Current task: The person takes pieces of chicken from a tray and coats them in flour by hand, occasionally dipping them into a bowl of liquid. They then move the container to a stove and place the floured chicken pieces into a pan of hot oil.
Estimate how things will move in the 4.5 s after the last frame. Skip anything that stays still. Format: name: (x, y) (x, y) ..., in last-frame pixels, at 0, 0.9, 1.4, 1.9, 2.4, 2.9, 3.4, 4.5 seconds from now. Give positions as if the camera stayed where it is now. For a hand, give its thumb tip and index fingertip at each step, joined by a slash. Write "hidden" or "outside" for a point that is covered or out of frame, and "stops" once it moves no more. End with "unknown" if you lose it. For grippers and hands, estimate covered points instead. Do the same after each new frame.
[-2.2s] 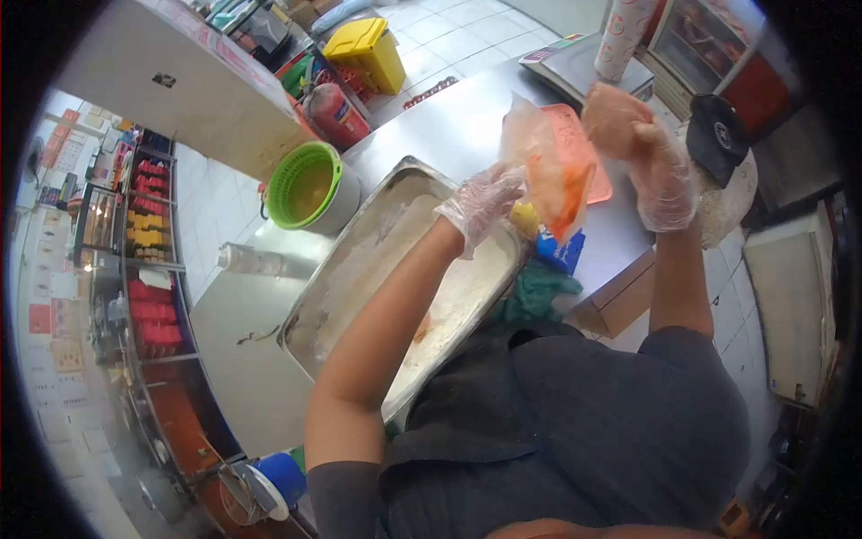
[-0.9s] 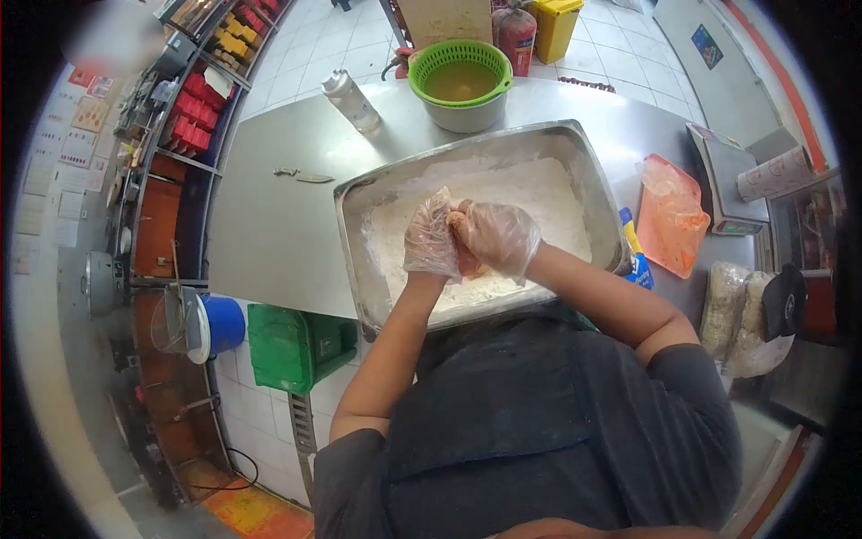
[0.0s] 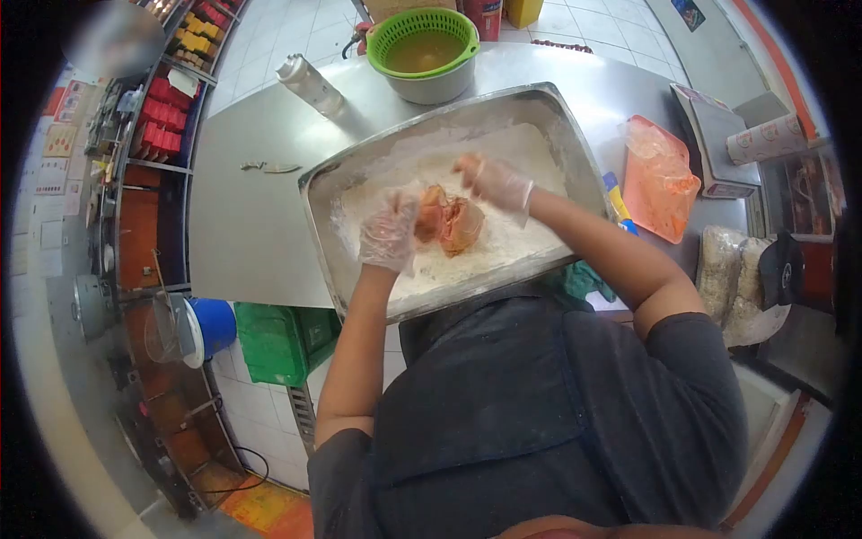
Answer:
left hand: (409, 204)/(410, 201) (365, 205)/(391, 215) (404, 176)/(431, 183) (408, 167)/(432, 178) (439, 187)/(446, 201) (414, 189)/(408, 196) (436, 215)/(428, 234) (419, 205)/(416, 227)
right hand: (461, 179)/(459, 174) (483, 185)/(475, 169) (458, 160)/(452, 173) (435, 167)/(434, 175) (453, 190)/(456, 198) (452, 170)/(456, 169) (486, 212)/(497, 208) (469, 211)/(480, 225)

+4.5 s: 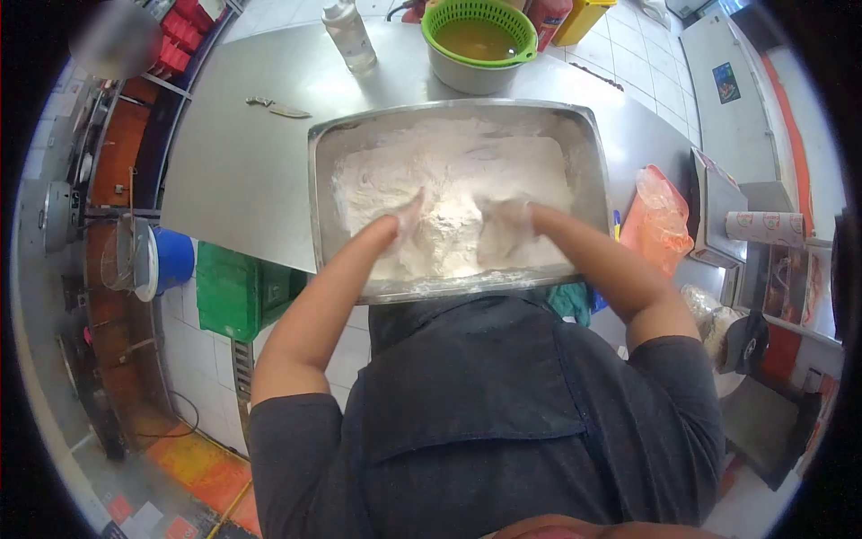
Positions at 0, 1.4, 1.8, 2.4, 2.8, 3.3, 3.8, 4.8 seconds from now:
raw chicken piece: hidden (490, 164) (506, 184) (525, 171) (493, 155) (487, 172) (481, 176) (487, 32)
raw chicken piece: hidden (438, 187) (428, 188) (386, 184) (431, 169) (434, 174) (437, 170) (399, 225)
left hand: (429, 189)/(416, 210) (440, 161)/(442, 186) (424, 201)/(430, 193) (395, 197)/(386, 190) (423, 177)/(425, 169) (429, 177)/(434, 166) (421, 180)/(428, 171) (406, 229)/(392, 224)
right hand: (477, 209)/(481, 225) (490, 176)/(482, 176) (495, 187)/(502, 189) (523, 179)/(530, 175) (481, 161)/(481, 160) (498, 167)/(486, 177) (479, 181)/(474, 182) (467, 20)/(484, 27)

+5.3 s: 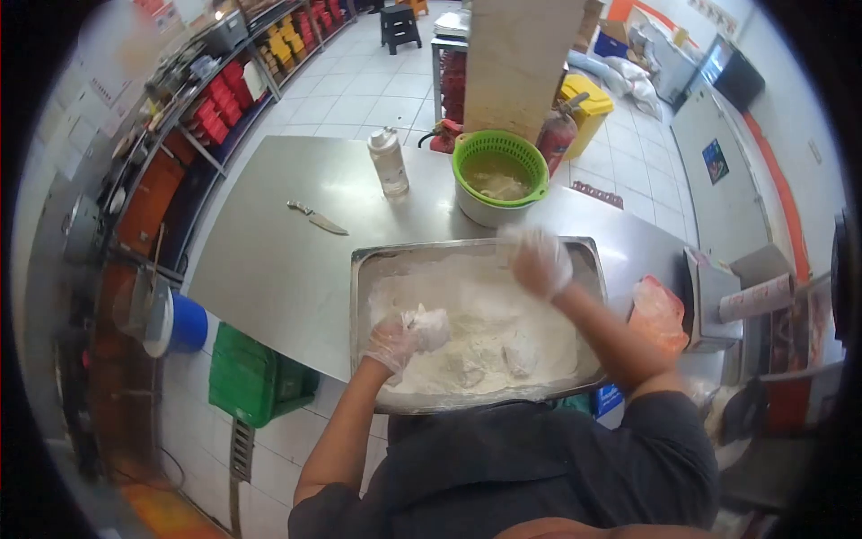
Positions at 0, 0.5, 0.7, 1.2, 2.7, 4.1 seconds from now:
raw chicken piece: (427, 327) (497, 169) (495, 173) hidden hidden hidden
raw chicken piece: (519, 354) (519, 354) (519, 354) (519, 354) (539, 330) (514, 316)
raw chicken piece: (466, 369) (466, 369) (466, 369) (466, 369) (439, 309) (473, 306)
left hand: (426, 330)/(416, 331) (494, 161)/(499, 162) (506, 168)/(499, 162) (455, 281)/(455, 273) (445, 318)/(447, 303) (480, 313)/(482, 297)
right hand: (512, 246)/(513, 239) (568, 354)/(573, 348) (570, 355)/(576, 354) (550, 357)/(556, 358) (535, 342)/(543, 337) (524, 312)/(513, 309)

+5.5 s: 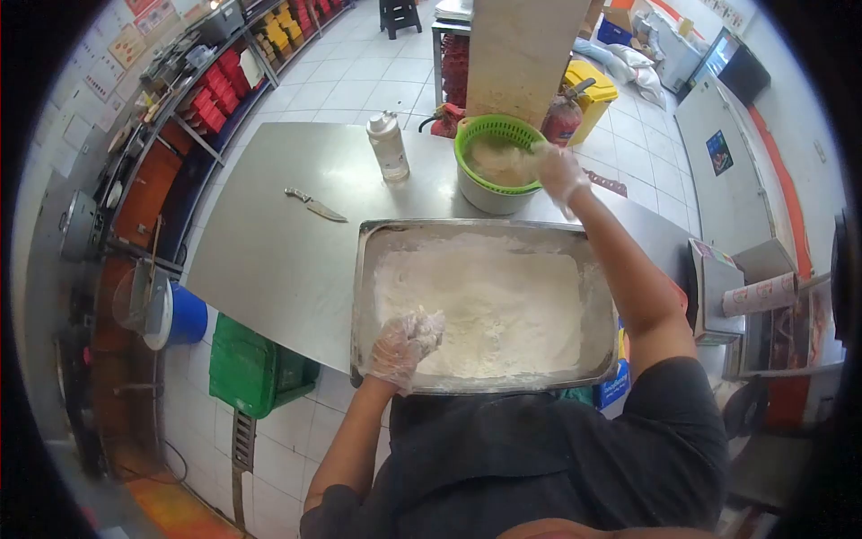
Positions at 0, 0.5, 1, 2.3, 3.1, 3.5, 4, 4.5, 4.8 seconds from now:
raw chicken piece: (424, 330) (483, 162) (501, 156) hidden hidden hidden hidden hidden hidden
left hand: (428, 336)/(423, 326) (493, 157)/(484, 153) (516, 158)/(507, 146) (486, 317)/(486, 318) (449, 352)/(431, 335) (436, 356)/(421, 344) (428, 352)/(410, 346) stops
right hand: (531, 157)/(536, 156) (574, 350)/(576, 336) (580, 349)/(582, 338) (490, 318)/(490, 328) (557, 303)/(555, 301) (580, 294)/(587, 290) (589, 299)/(590, 291) (504, 149)/(501, 149) (510, 139)/(518, 133)

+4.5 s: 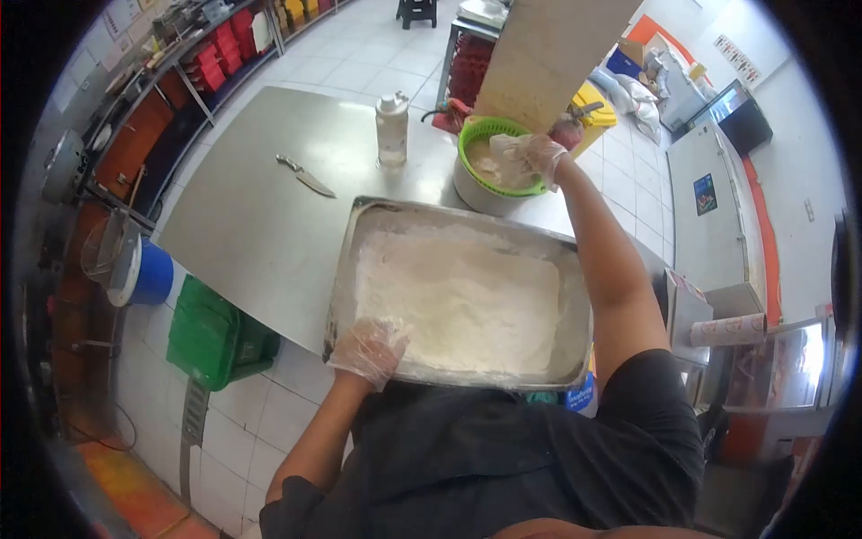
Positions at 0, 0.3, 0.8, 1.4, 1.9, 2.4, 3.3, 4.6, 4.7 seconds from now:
green plastic colander: (502, 158) (502, 158) (502, 158) (503, 158) (506, 158) (509, 156) (514, 150) (534, 136) (535, 131)
right hand: (508, 151)/(505, 151) (514, 144)/(522, 140) (514, 159)/(515, 158) (542, 176)/(538, 189) (535, 191)/(538, 199) (543, 164)/(536, 181) (531, 184)/(533, 181) (546, 187)/(548, 179) (545, 177)/(546, 171)

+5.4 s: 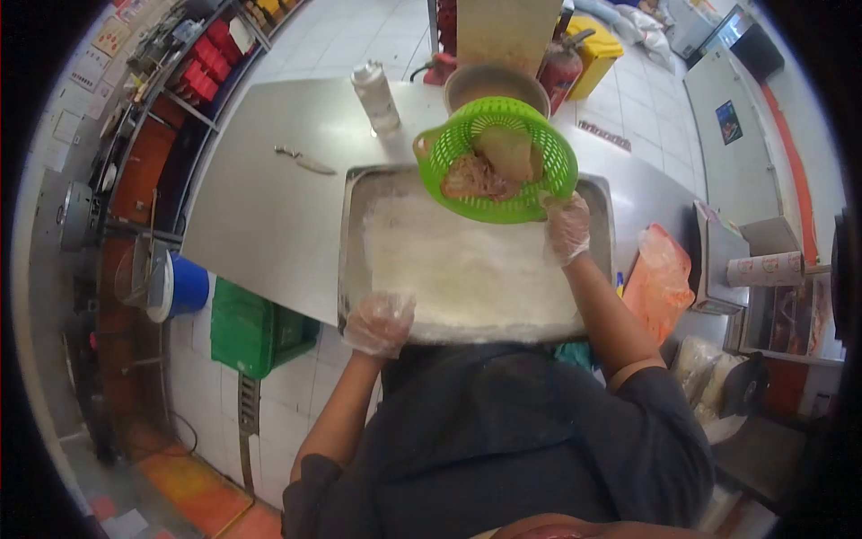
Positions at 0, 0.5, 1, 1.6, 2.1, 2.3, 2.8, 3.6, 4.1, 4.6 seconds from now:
green plastic colander: (496, 159) (469, 229) (498, 83) (499, 105) stops
left hand: (411, 308)/(397, 307) (405, 306)/(399, 301) (408, 302)/(392, 300) (420, 235)/(408, 234) (452, 256)/(467, 274) (388, 200)/(399, 217) (430, 243)/(426, 234) (448, 188)/(461, 193) (446, 232)/(446, 244) (455, 216)/(451, 219)
right hand: (542, 196)/(541, 185) (525, 237)/(525, 202) (545, 117)/(539, 113) (534, 236)/(534, 224) (502, 273)/(495, 281) (529, 205)/(522, 210) (511, 208)/(506, 209) (484, 195)/(467, 201) (480, 229)/(469, 246) (461, 238)/(455, 230)

